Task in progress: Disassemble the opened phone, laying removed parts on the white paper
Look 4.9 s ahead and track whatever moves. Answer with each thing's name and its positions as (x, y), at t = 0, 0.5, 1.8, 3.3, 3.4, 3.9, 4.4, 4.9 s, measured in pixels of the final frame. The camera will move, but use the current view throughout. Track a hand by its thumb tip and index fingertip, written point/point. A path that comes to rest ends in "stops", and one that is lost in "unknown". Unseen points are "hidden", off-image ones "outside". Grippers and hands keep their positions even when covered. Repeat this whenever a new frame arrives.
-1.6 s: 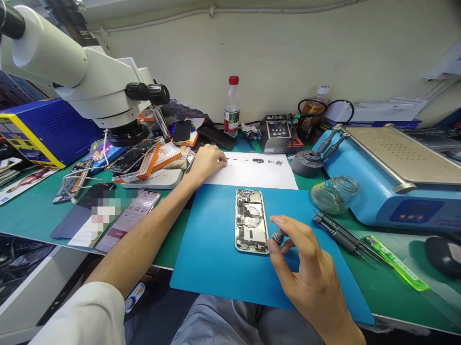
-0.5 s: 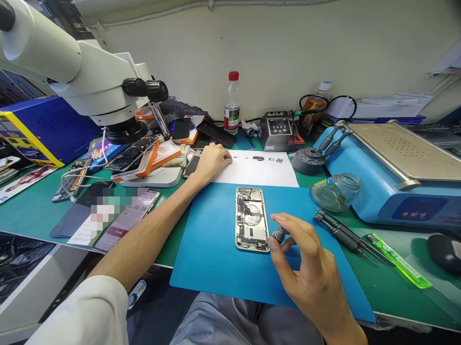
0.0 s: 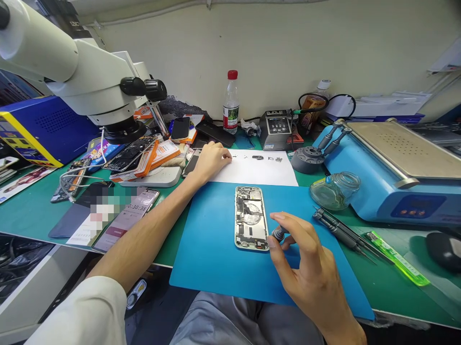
gray precision screwdriver: (278, 234) (278, 233) (284, 228) (321, 228) (321, 228) (316, 228) (310, 227) (294, 223)
left hand: (231, 159)/(229, 153) (231, 159)/(229, 153) (261, 236)/(260, 237) (242, 161)/(237, 153) (240, 161)/(236, 154) (239, 157)/(234, 154) (243, 234)/(235, 200) (245, 242)/(237, 200)
right hand: (272, 237)/(274, 214) (271, 236)/(273, 214) (278, 238)/(286, 208) (315, 227)/(338, 206) (315, 227)/(338, 207) (311, 226)/(335, 206) (303, 224)/(316, 202) (288, 225)/(297, 200)

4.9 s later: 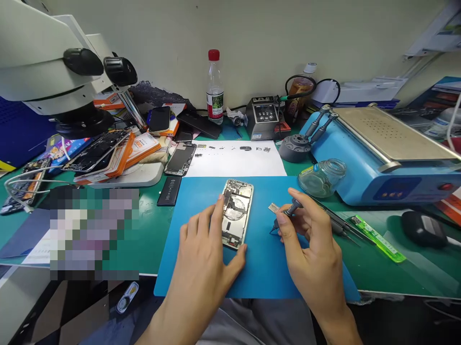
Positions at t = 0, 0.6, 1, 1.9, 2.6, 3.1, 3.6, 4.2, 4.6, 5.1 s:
opened phone chassis: (236, 214) (223, 212) (222, 210) (225, 203) (225, 210) (223, 214) (235, 221) stops
gray precision screwdriver: (285, 216) (241, 221) (228, 224) (212, 225) (214, 228) (232, 214) (257, 216) (280, 216) (283, 214) (283, 213)
left hand: (236, 238)/(226, 195) (217, 244)/(206, 210) (213, 245)/(206, 210) (211, 244)/(202, 213) (214, 246)/(200, 215) (212, 243)/(207, 207) (225, 234)/(228, 224) (218, 164)/(217, 169) (231, 154)/(232, 144) (229, 159)/(230, 148)
right hand: (280, 218)/(288, 191) (236, 232)/(240, 204) (227, 234)/(225, 207) (218, 234)/(200, 208) (234, 234)/(207, 207) (235, 226)/(235, 197) (259, 218)/(269, 188) (280, 215)/(300, 190) stops

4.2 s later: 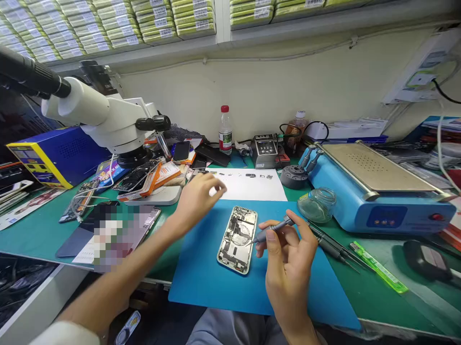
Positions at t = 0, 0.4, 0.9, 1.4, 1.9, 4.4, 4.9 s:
opened phone chassis: (238, 240) (238, 240) (238, 240) (238, 240) (238, 240) (216, 240) (223, 244)
gray precision screwdriver: (269, 232) (272, 231) (273, 230) (274, 232) (267, 235) (311, 250) (311, 250)
gray precision screwdriver: (329, 248) (329, 248) (329, 248) (329, 248) (329, 248) (230, 268) hidden
left hand: (224, 190)/(223, 193) (236, 181)/(237, 173) (234, 185)/(235, 176) (228, 170)/(226, 166) (211, 231)/(218, 227) (213, 280)/(202, 230) (213, 281)/(205, 232)
right hand: (270, 231)/(284, 212) (273, 231)/(283, 214) (271, 231)/(284, 213) (277, 229)/(287, 211) (267, 221)/(275, 209) (221, 267)/(210, 251) unknown

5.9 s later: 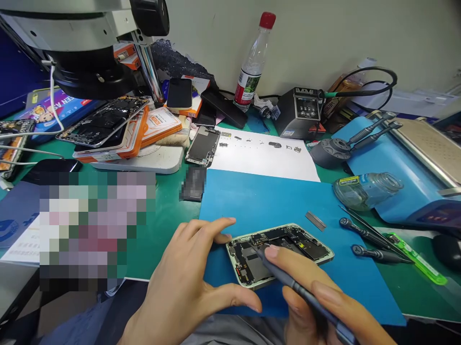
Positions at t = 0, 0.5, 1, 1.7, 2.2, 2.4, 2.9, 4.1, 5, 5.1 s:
opened phone chassis: (279, 253) (278, 251) (276, 250) (275, 250) (275, 250) (275, 249) (277, 250) (287, 261) (287, 254) (285, 253)
gray precision screwdriver: hidden (265, 280) (265, 279) (254, 272) (257, 270) (255, 268) (260, 270) (326, 243) (287, 285) (285, 284)
left hand: (260, 298)/(235, 221) (266, 311)/(235, 220) (265, 298)/(234, 219) (257, 281)/(236, 219) (264, 297)/(237, 219) (266, 311)/(236, 219) (264, 300)/(236, 218) (231, 213)/(245, 208) (269, 317)/(234, 243) (270, 317)/(234, 243)

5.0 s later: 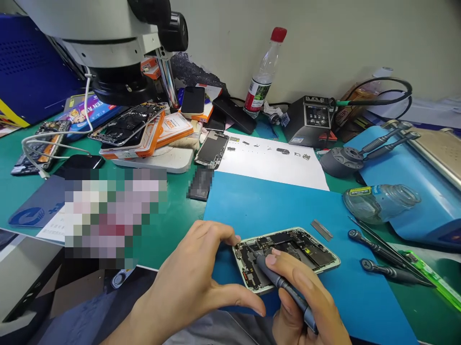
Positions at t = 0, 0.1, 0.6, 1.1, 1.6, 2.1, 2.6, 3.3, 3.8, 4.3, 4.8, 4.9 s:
gray precision screwdriver: (285, 287) (282, 285) (282, 283) (282, 286) (282, 284) (280, 285) (269, 277) (271, 282) (290, 276) (286, 236) (300, 245) (303, 246)
left hand: (266, 318)/(235, 243) (267, 318)/(235, 243) (267, 319)/(236, 243) (267, 319)/(235, 242) (267, 319)/(235, 243) (268, 320)/(235, 244) (265, 317)/(235, 243) (266, 316)/(236, 244) (267, 319)/(237, 246) (255, 289)/(249, 243) (247, 225)/(249, 229) (248, 224)/(249, 231)
right hand: (277, 284)/(285, 263) (274, 282)/(285, 262) (273, 283)/(284, 264) (276, 282)/(282, 265) (277, 282)/(283, 265) (278, 284)/(273, 271) (264, 277)/(260, 281) (280, 294)/(281, 268) (288, 273)/(286, 263) (293, 241)/(286, 220) (313, 249)/(306, 226) (317, 251)/(307, 228)

